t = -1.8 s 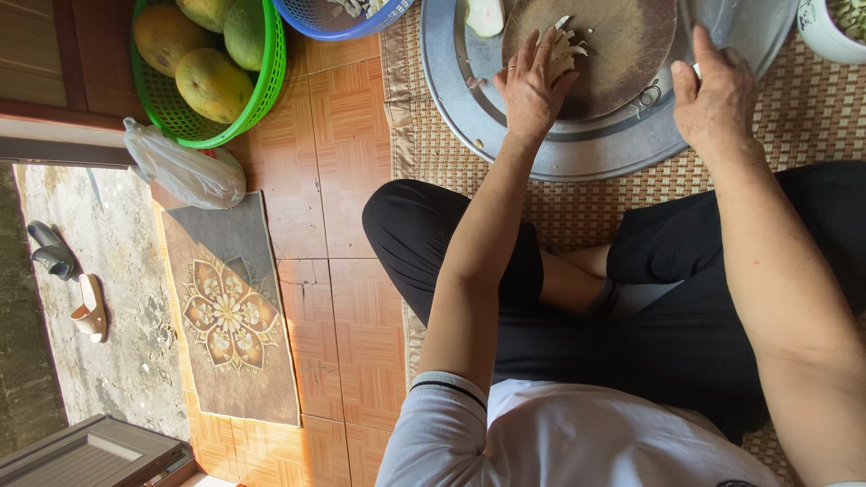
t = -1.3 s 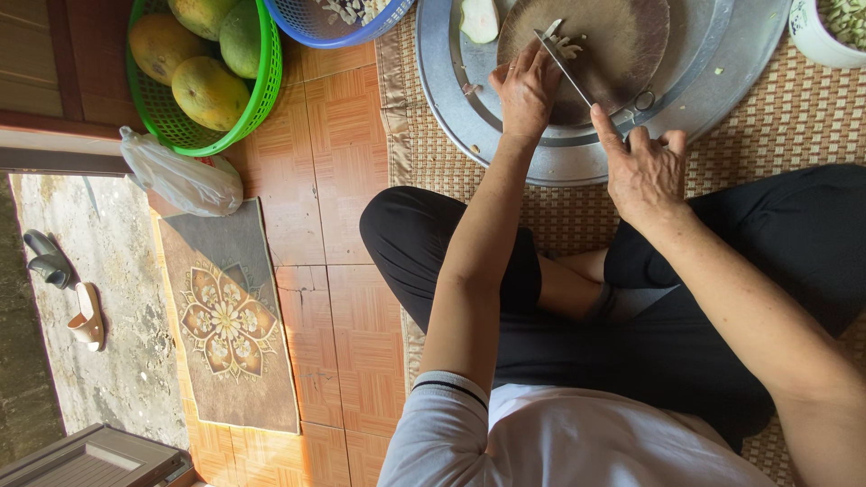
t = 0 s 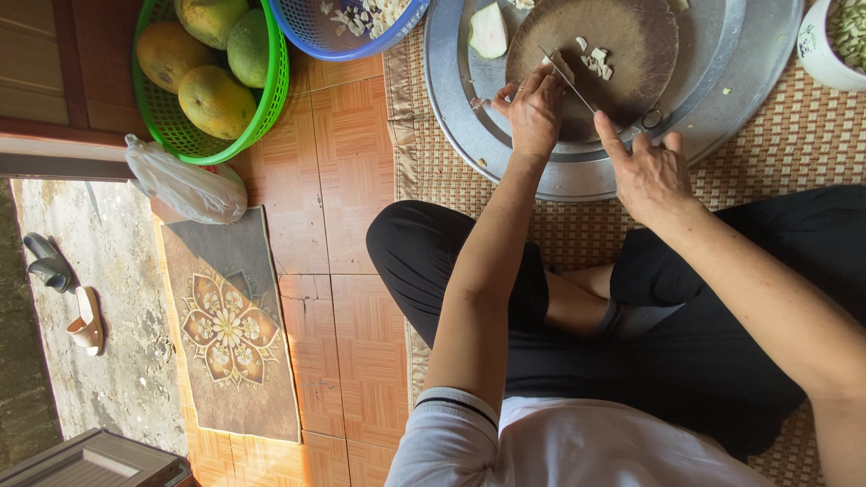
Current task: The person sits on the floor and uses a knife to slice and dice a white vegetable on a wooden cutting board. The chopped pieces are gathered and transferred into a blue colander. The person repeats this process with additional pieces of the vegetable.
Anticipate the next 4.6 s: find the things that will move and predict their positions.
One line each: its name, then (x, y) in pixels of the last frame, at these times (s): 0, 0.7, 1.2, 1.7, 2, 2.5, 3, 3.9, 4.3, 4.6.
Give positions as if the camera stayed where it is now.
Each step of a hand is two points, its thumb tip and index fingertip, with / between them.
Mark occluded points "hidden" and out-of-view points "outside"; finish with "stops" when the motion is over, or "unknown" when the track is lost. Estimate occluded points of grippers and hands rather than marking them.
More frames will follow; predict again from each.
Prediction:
kitchen knife with wooden handle: (585, 101) (593, 100) (571, 83) (558, 73) (605, 94) (593, 115) (538, 65) (625, 75) (605, 95) (605, 106)
bunch of chopped white vegetable pieces: (568, 65) (570, 62) (572, 67) (574, 65) (576, 66) (595, 70) (598, 67) (600, 56) stops
right hand: (629, 167)/(601, 114) (636, 162)/(609, 111) (618, 144)/(589, 96) (606, 137)/(576, 85) (653, 155)/(621, 106) (646, 171)/(610, 128) (582, 126)/(557, 75) (660, 134)/(636, 88) (638, 145)/(625, 100) (660, 158)/(622, 117)

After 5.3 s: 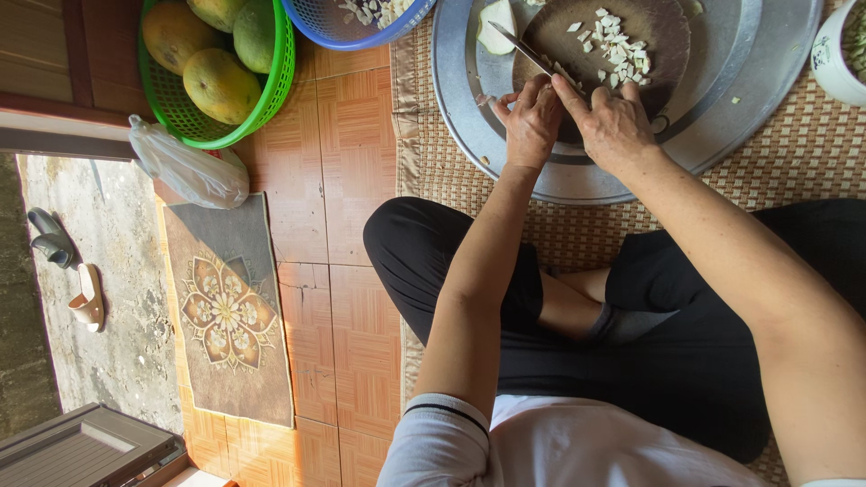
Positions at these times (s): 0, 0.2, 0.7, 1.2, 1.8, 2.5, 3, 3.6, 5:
kitchen knife with wooden handle: (541, 64) (569, 93) (601, 115) (599, 113) (541, 73) (572, 107) (555, 98) (588, 121) (549, 86)
right hand: (596, 114)/(558, 77) (632, 145)/(592, 102) (657, 168)/(624, 127) (669, 163)/(630, 126) (597, 121)/(560, 84) (646, 150)/(605, 112) (626, 138)/(584, 102) (661, 161)/(624, 126) (615, 135)/(579, 91)

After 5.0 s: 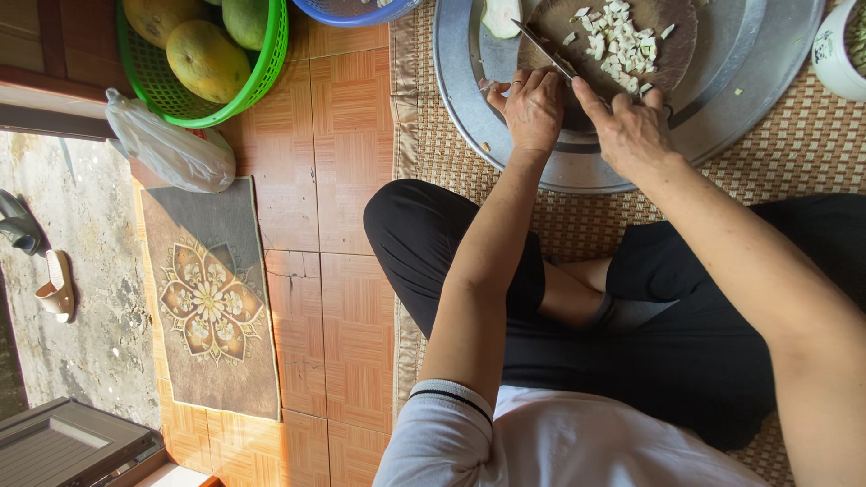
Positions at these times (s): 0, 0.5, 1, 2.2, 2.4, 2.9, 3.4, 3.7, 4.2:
kitchen knife with wooden handle: (562, 68) (612, 109) (573, 83) (732, 67) (721, 56) stops
left hand: (556, 79)/(556, 75) (551, 77)/(559, 69) (554, 77)/(555, 73) (631, 91)/(593, 29) (635, 111)/(587, 18) (600, 102)/outside (600, 20)/(603, 12) (600, 24)/outside (611, 70)/(606, 5)
right hand: (614, 127)/(581, 82) (667, 165)/(632, 118) (624, 139)/(599, 92) (694, 109)/(709, 74) (661, 110)/(703, 75) (606, 102)/(657, 8) (625, 32)/(622, 25) (621, 37)/(621, 5) (617, 78)/(615, 17)

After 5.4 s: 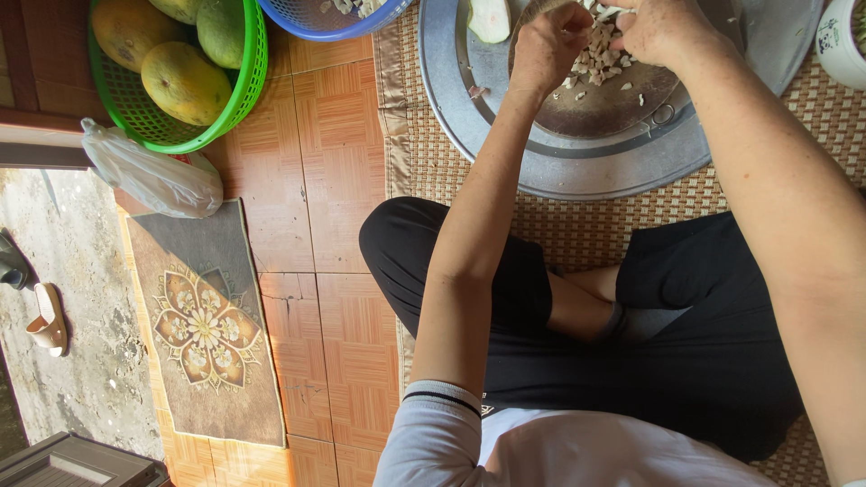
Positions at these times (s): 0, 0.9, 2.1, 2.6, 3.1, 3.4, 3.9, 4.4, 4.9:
kitchen knife with wooden handle: (727, 41) (720, 71) (610, 103) (508, 45) outside outside (621, 37) (634, 52) (617, 65)
bunch of chopped white vegetable pieces: (599, 54) (596, 57) (583, 48) outside outside outside stops
left hand: (594, 22)/(593, 9) (644, 17)/outside (619, 14)/outside outside unknown
right hand: (619, 20)/outside (681, 135)/(711, 76) (598, 134)/(612, 95) (546, 90)/(551, 45) outside (513, 25)/outside (654, 109)/(653, 82) (645, 98)/(658, 70) outside

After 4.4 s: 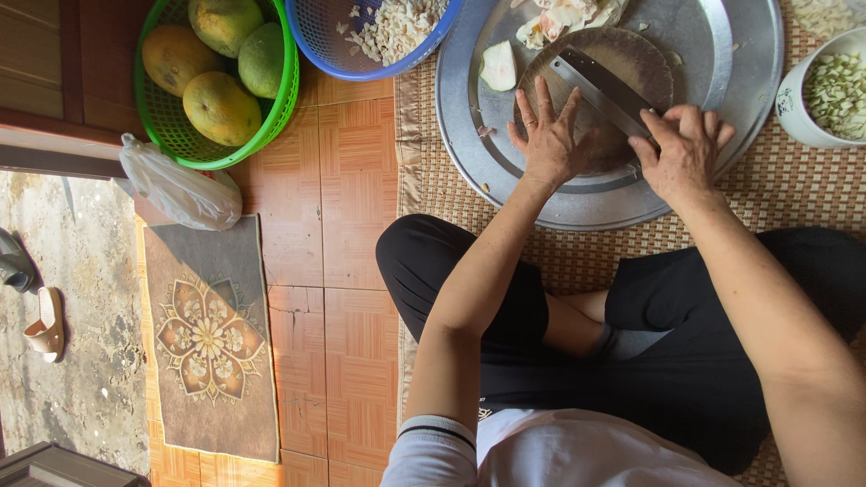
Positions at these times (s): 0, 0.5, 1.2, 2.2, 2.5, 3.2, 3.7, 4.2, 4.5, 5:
kitchen knife with wooden handle: (622, 108) (608, 118) (608, 118) (608, 118) (608, 118) (628, 117) (611, 147) (580, 161) (563, 123) (577, 150)
large white vegetable slice: hidden hidden outside (588, 73) (608, 56) (554, 98) (550, 105) stops
small white vegetable scrap: hidden hidden hidden (523, 102) (499, 95) (502, 134) stops
left hand: (596, 135)/(579, 89) (609, 111)/(587, 65) (613, 95)/(589, 58) (576, 72)/(577, 50) (541, 58)/(548, 44) (565, 99)/(561, 73) (554, 112)/(538, 65) (549, 114)/(544, 95) stops
right hand: (634, 145)/(645, 122) (597, 39)/outside outside (604, 74)/(613, 46) (607, 65)/(605, 52) (643, 158)/(647, 122) (617, 170)/(631, 128) (609, 226)/(595, 176) (588, 187)/(575, 136) (607, 207)/(593, 159)

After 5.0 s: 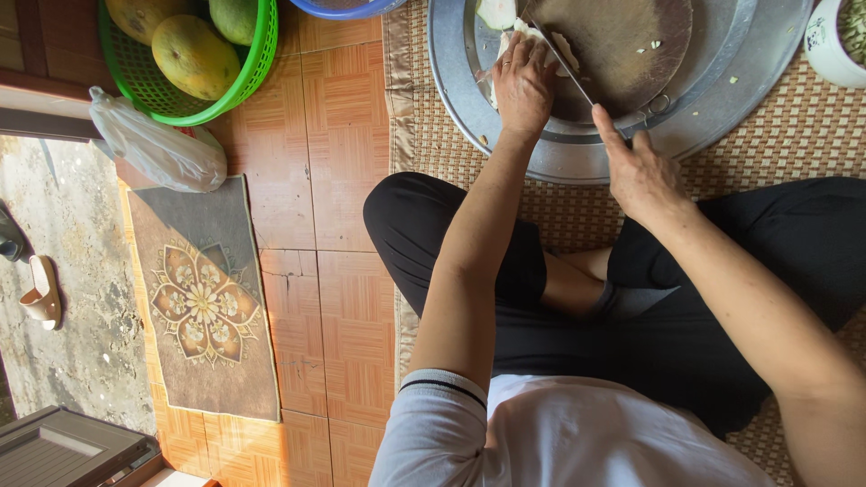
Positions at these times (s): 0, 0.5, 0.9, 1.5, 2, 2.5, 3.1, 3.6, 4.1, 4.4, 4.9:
kitchen knife with wooden handle: (582, 91) (597, 113) (587, 97) (582, 96) (559, 52) (632, 80) (581, 68) (570, 57) (628, 90) (603, 104) (553, 45)
large white vegetable slice: (548, 51) (541, 49) (541, 49) (540, 51) (529, 51) (555, 51) (546, 48) (545, 51) (553, 52) (552, 54) (537, 47)
left hand: (557, 55)/(543, 33) (557, 55)/(546, 34) (554, 59)/(543, 34) (548, 59)/(546, 43) (547, 66)/(541, 52) (570, 63)/(556, 38) (559, 63)/(558, 55) (556, 62)/(552, 53) stops
right hand: (612, 160)/(599, 106) (619, 184)/(618, 133) (608, 166)/(602, 111) (604, 165)/(595, 115) (583, 136)/(572, 78) (636, 149)/(637, 95) (602, 142)/(591, 88) (600, 127)/(582, 75) (642, 163)/(639, 112) (623, 176)/(617, 127) (577, 119)/(566, 69)

